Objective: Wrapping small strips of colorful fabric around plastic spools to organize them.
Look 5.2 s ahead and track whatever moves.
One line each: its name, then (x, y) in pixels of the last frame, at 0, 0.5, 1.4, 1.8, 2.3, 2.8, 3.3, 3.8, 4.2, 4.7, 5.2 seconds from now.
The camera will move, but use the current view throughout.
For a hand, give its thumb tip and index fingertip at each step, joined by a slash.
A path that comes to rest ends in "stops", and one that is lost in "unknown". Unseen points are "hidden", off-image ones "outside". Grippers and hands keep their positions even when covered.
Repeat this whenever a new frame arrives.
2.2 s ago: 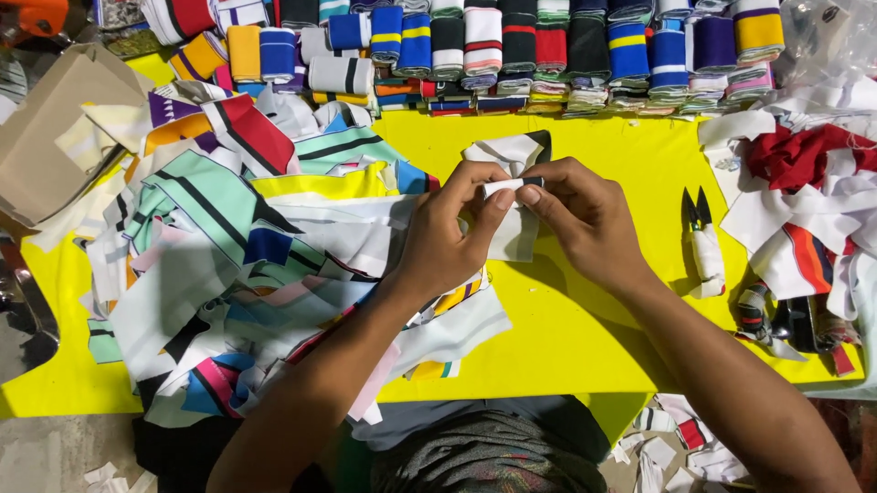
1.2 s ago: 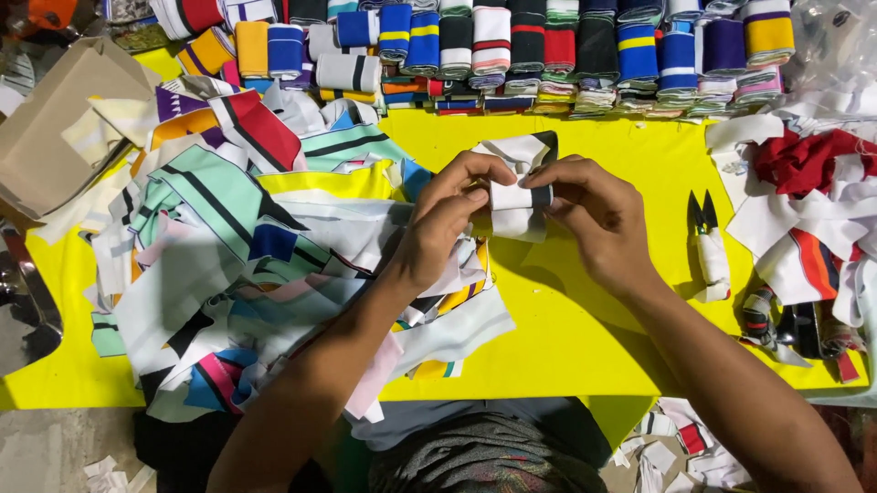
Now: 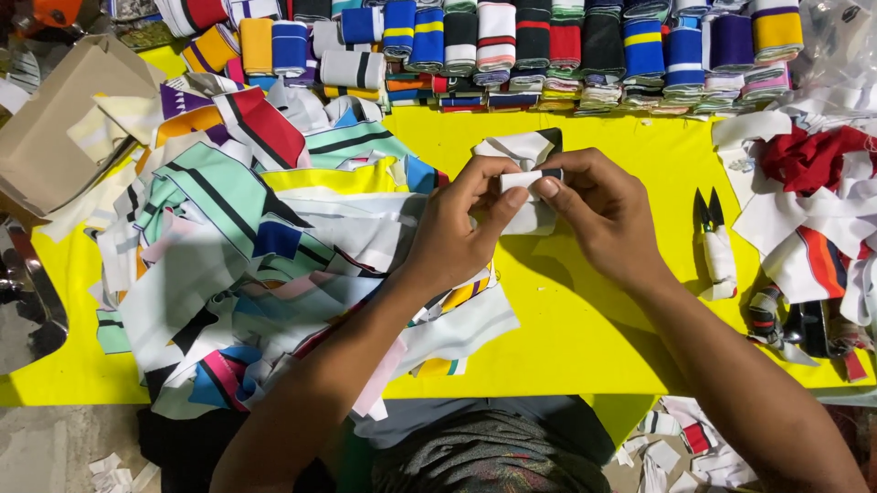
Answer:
left hand: (518, 199)/(519, 173) (511, 185)/(512, 166) (522, 199)/(510, 154) (521, 202)/(517, 173) (514, 191)/(513, 174) (519, 193)/(516, 172) (518, 193)/(514, 174) (520, 194)/(516, 176) (510, 188)/(512, 171) (522, 202)/(517, 159) (514, 199)/(512, 158)
right hand: (546, 184)/(538, 168) (538, 189)/(530, 165) (538, 191)/(523, 172) (540, 193)/(529, 172) (538, 193)/(528, 176) (542, 191)/(535, 173) (541, 190)/(536, 175) (548, 191)/(537, 180) (543, 195)/(533, 174) (543, 193)/(538, 165) (546, 191)/(540, 146)

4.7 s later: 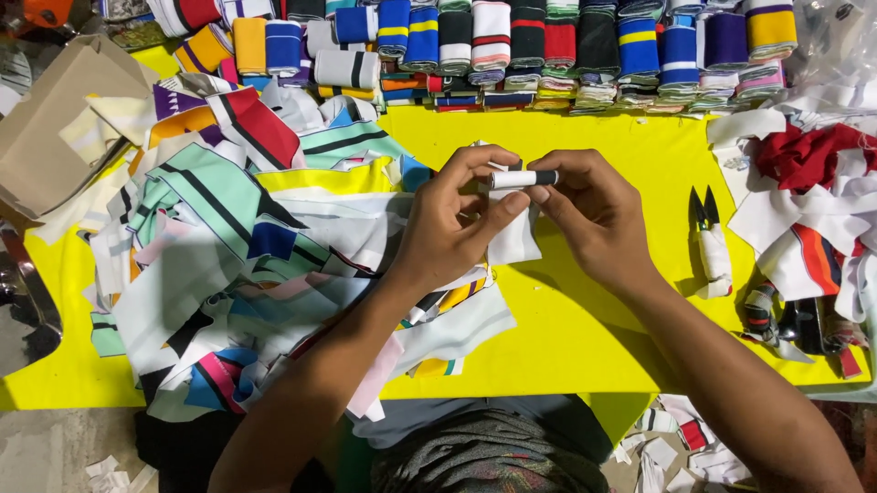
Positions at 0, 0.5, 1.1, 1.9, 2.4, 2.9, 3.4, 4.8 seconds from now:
left hand: (517, 201)/(512, 157) (509, 198)/(507, 157) (503, 189)/(498, 161) (514, 198)/(512, 171) (508, 193)/(513, 164) (504, 189)/(506, 157) (513, 195)/(511, 169) (498, 183)/(501, 164)
right hand: (539, 192)/(533, 164) (541, 190)/(535, 144) (534, 190)/(533, 161) (539, 190)/(528, 170) (535, 193)/(531, 164) (548, 195)/(532, 165) stops

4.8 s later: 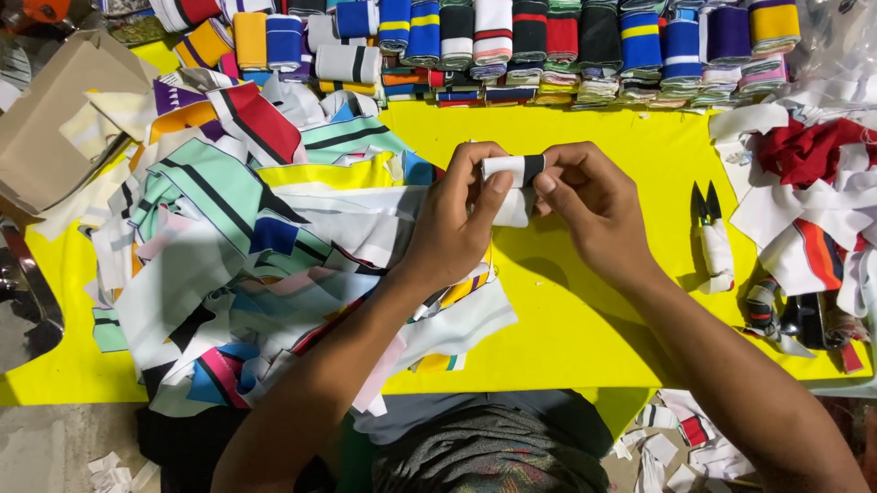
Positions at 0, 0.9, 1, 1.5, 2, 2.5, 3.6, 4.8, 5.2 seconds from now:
left hand: (501, 177)/(503, 159) (504, 193)/(513, 167) (506, 192)/(510, 166) (511, 184)/(507, 167) (508, 180)/(507, 162) (506, 182)/(499, 148) (514, 193)/(515, 163) (511, 189)/(509, 159) (504, 179)/(507, 158)
right hand: (543, 182)/(533, 166) (574, 184)/(560, 157) (554, 174)/(564, 117) (537, 186)/(528, 169) (541, 188)/(532, 162) (539, 198)/(526, 152) (538, 185)/(533, 165) (543, 176)/(535, 135) (540, 172)/(519, 138)

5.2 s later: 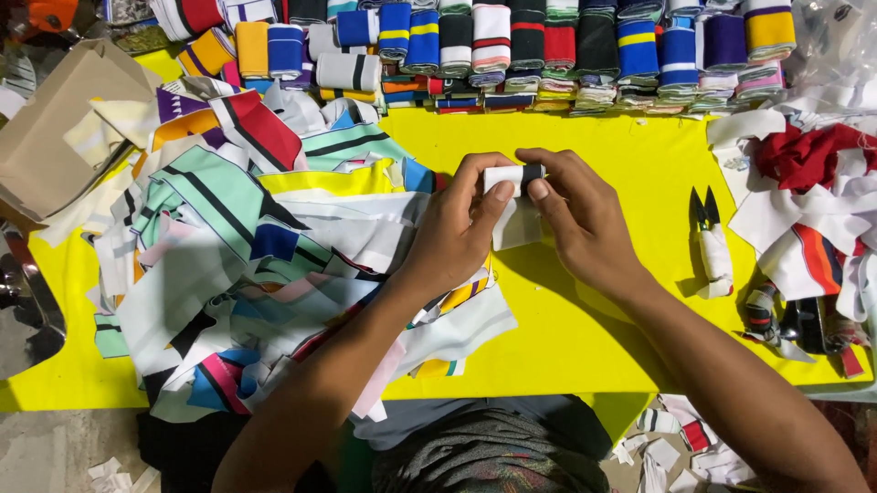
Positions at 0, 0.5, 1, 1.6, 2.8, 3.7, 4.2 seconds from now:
white fabric strip roll with black stripe: (513, 179) (517, 176) (526, 174) (520, 176) (553, 163) (561, 163) (527, 178)
left hand: (506, 190)/(509, 169) (507, 189)/(511, 168) (513, 200)/(514, 165) (507, 193)/(505, 162) (541, 227)/(527, 208) (526, 213)/(515, 187) (517, 201)/(516, 172)
right hand: (542, 183)/(521, 150) (545, 186)/(526, 163) (547, 188)/(541, 162) (550, 187)/(537, 170) (577, 167)/(564, 140) (590, 165)/(580, 141) (551, 191)/(534, 168)

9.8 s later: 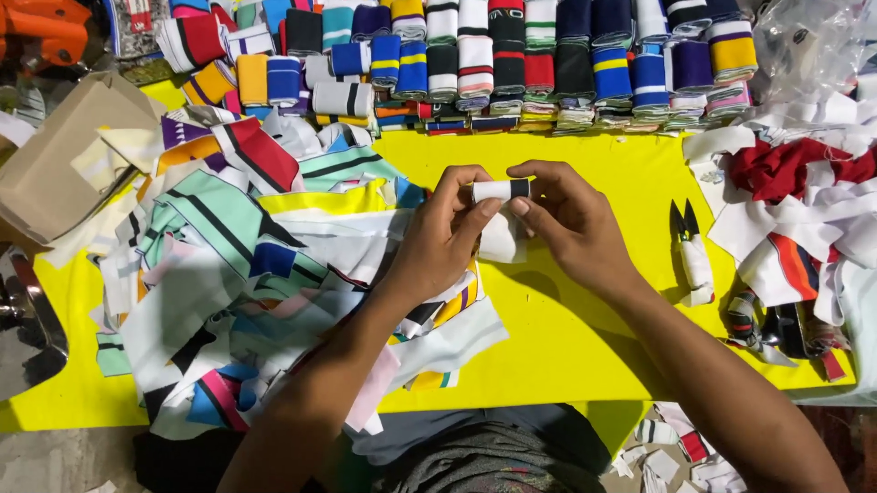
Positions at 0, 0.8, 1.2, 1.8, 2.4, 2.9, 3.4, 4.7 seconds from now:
left hand: (492, 204)/(488, 186) (499, 210)/(495, 196) (505, 220)/(500, 194) (495, 214)/(495, 184) (492, 217)/(498, 189) (497, 209)/(492, 185) (498, 206)/(492, 185) (501, 213)/(494, 193)
right hand: (525, 208)/(515, 172) (527, 205)/(519, 183) (528, 208)/(519, 186) (525, 213)/(515, 182) (524, 204)/(510, 187) (520, 208)/(510, 176) (520, 211)/(507, 183) (521, 201)/(526, 157)

